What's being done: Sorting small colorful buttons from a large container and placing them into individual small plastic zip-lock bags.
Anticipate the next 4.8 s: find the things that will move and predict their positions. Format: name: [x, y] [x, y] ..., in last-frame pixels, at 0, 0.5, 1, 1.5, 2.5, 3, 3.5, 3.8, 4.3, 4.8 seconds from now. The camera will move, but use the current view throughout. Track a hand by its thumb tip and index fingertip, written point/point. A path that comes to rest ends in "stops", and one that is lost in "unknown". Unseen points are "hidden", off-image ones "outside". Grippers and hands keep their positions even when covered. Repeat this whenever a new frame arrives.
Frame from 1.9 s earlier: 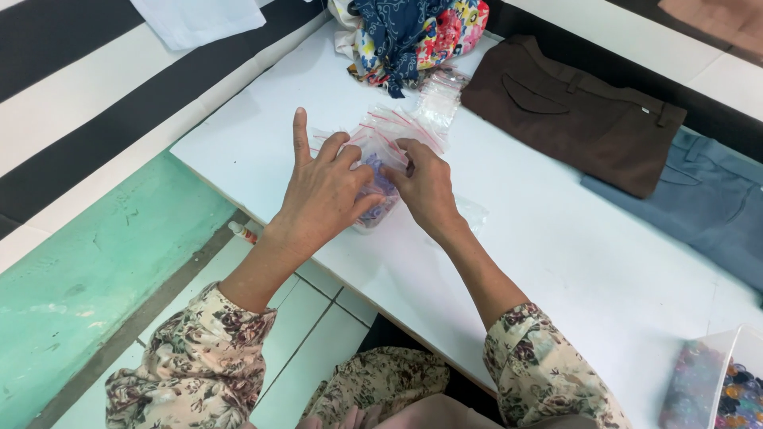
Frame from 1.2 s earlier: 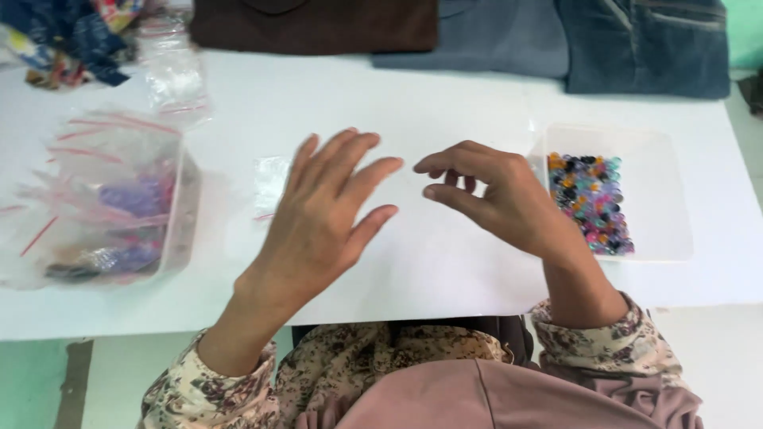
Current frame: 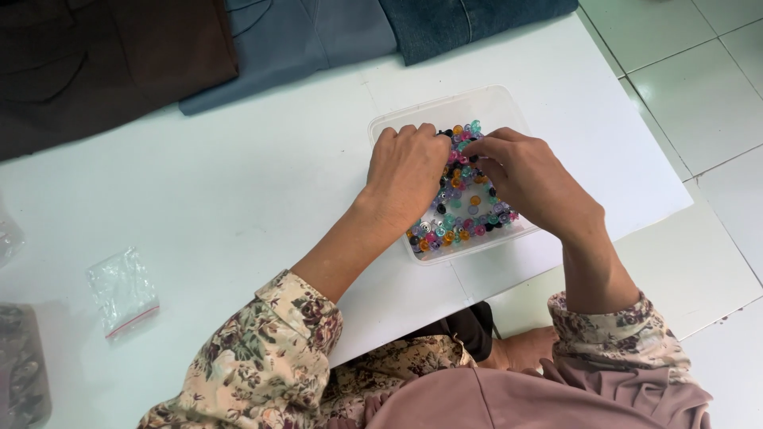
pink button: hidden hidden hidden hidden [287, 220] [272, 235] stops
pink button: hidden hidden hidden hidden [315, 224] [303, 227] [292, 230] stops
left hand: [427, 163]/[432, 163] [427, 158]/[432, 158] [447, 162]/[449, 162] [442, 160]/[442, 162] [287, 225]/[277, 221] [273, 241]/[265, 237] [325, 220]/[321, 206] [414, 201]/[414, 204] [422, 183]/[428, 191] [424, 182]/[427, 185]
right hand: [483, 163]/[466, 151] [475, 173]/[464, 160] [485, 137]/[482, 129] [483, 135]/[484, 127] [312, 237]/[301, 225] [285, 239]/[275, 230] [378, 194]/[368, 185] [435, 186]/[429, 172] [458, 189]/[440, 164] [458, 180]/[440, 162]

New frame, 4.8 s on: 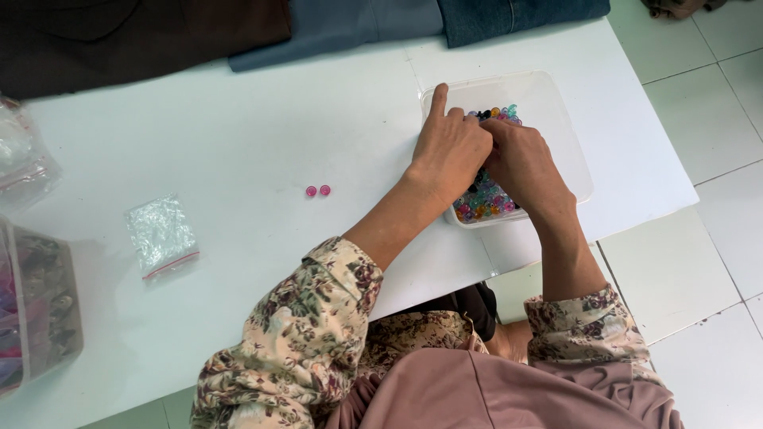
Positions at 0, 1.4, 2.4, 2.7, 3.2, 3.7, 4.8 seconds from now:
pink button: hidden hidden hidden hidden [472, 137] [305, 168] [311, 171]
pink button: hidden hidden hidden hidden [495, 126] [323, 171] [321, 162]
left hand: [462, 151]/[464, 155] [361, 188]/[355, 174] [478, 141]/[478, 151] [480, 139]/[483, 137] [469, 137]/[459, 135] [297, 176]/[294, 173] [480, 131]/[477, 135]
right hand: [493, 153]/[477, 134] [392, 201]/[383, 195] [508, 152]/[495, 142] [504, 149]/[497, 142] [497, 130]/[498, 124] [332, 178]/[322, 169] [526, 112]/[516, 99]

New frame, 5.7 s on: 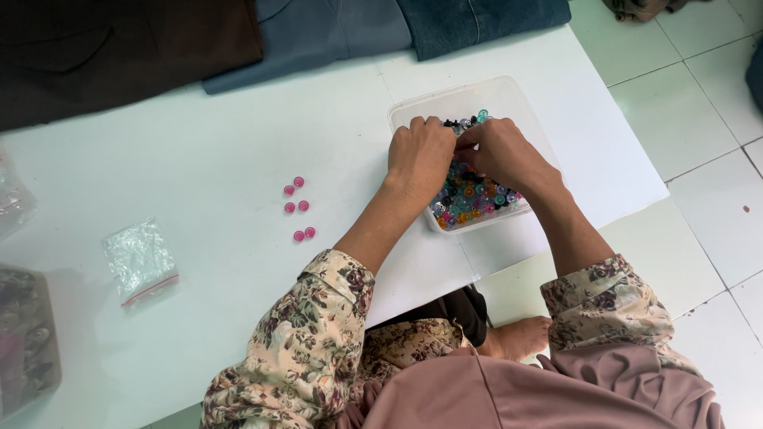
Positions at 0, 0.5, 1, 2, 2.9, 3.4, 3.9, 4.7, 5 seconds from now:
pink button: hidden hidden [337, 187] hidden [314, 261] stops
pink button: hidden hidden [414, 178] hidden [323, 261] stops
pink button: hidden hidden hidden hidden hidden hidden [501, 123] [295, 165] [289, 173]
left hand: [434, 150]/[435, 151] [438, 147]/[437, 149] [329, 194]/[323, 187] [332, 240]/[328, 220] [472, 144]/[469, 161] [474, 152]/[466, 157] [486, 145]/[480, 150] [282, 174]/[274, 173] [277, 178]/[270, 168]
right hand: [465, 157]/[458, 153] [461, 157]/[457, 153] [404, 192]/[407, 175] [376, 230]/[369, 216] [498, 175]/[495, 168] [500, 141]/[495, 136] [505, 124]/[507, 120] [304, 167]/[301, 160] [294, 171]/[293, 161]

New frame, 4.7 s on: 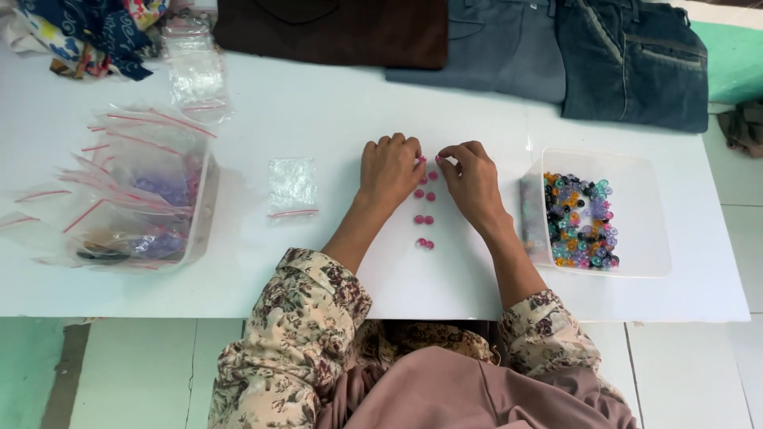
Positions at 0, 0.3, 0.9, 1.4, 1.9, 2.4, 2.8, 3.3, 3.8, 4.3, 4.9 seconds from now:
small clear zip-lock bag: [292, 187] [292, 187] [291, 191] [307, 195] [408, 167] [403, 165] [405, 168] [401, 179] [395, 172] stops
left hand: [422, 161]/[414, 158] [417, 163]/[413, 153] [268, 226]/[271, 197] [288, 225]/[282, 190] [403, 173]/[401, 151] [397, 164]/[390, 163] [400, 172]/[390, 173] [412, 200]/[408, 154] [402, 185]/[396, 153] [404, 190]/[399, 154] [405, 190]/[398, 151]
right hand: [445, 162]/[444, 156] [437, 162]/[438, 154] [308, 219]/[305, 211] [334, 201]/[329, 193] [430, 154]/[422, 152] [417, 169]/[420, 154] [397, 184]/[404, 172] [410, 189]/[403, 188] [457, 146]/[457, 142] [418, 160]/[418, 155] [412, 166]/[411, 149]

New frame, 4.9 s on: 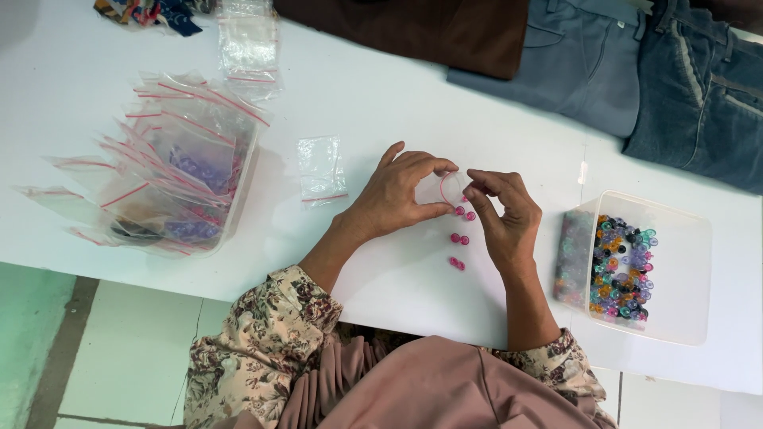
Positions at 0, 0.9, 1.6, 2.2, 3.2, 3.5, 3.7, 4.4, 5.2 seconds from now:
small clear zip-lock bag: [444, 187] [443, 186] [443, 189] [444, 189] [446, 193] [445, 188] [448, 192] [453, 204] [449, 198]
left hand: [454, 211]/[455, 169] [452, 210]/[455, 165] [455, 215]/[458, 170] [452, 214]/[457, 169] [453, 217]/[458, 176] [449, 212]/[456, 171] [452, 218]/[460, 175] [461, 232]/[468, 188] [457, 226]/[463, 180]
right hand: [468, 190]/[471, 172] [464, 199]/[466, 190] [471, 191]/[473, 174] [460, 218]/[460, 204] [480, 197]/[485, 184] [458, 246]/[466, 225] [448, 244]/[447, 230] [475, 213]/[485, 195] [435, 271]/[434, 262]

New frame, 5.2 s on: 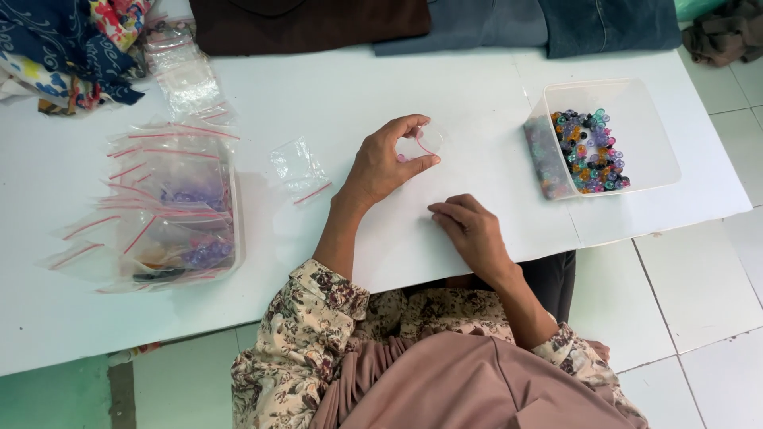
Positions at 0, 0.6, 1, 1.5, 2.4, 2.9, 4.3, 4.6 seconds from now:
small clear zip-lock bag: [420, 142] [417, 149] [408, 149] [411, 138] [436, 123] [436, 121] [426, 125] [434, 129]
left hand: [437, 163]/[426, 121] [439, 171]/[429, 130] [420, 146]/[415, 115] [417, 123]/[430, 113] [426, 137]/[425, 133] [424, 141]/[414, 126] [423, 140]/[419, 145] [429, 147]/[422, 148]
right hand: [436, 214]/[431, 207] [445, 141]/[442, 129] [447, 105]/[440, 99] [415, 153]/[419, 153] [421, 141]/[421, 128] [426, 136]/[427, 136] [431, 130]/[428, 130] [435, 127]/[436, 130]

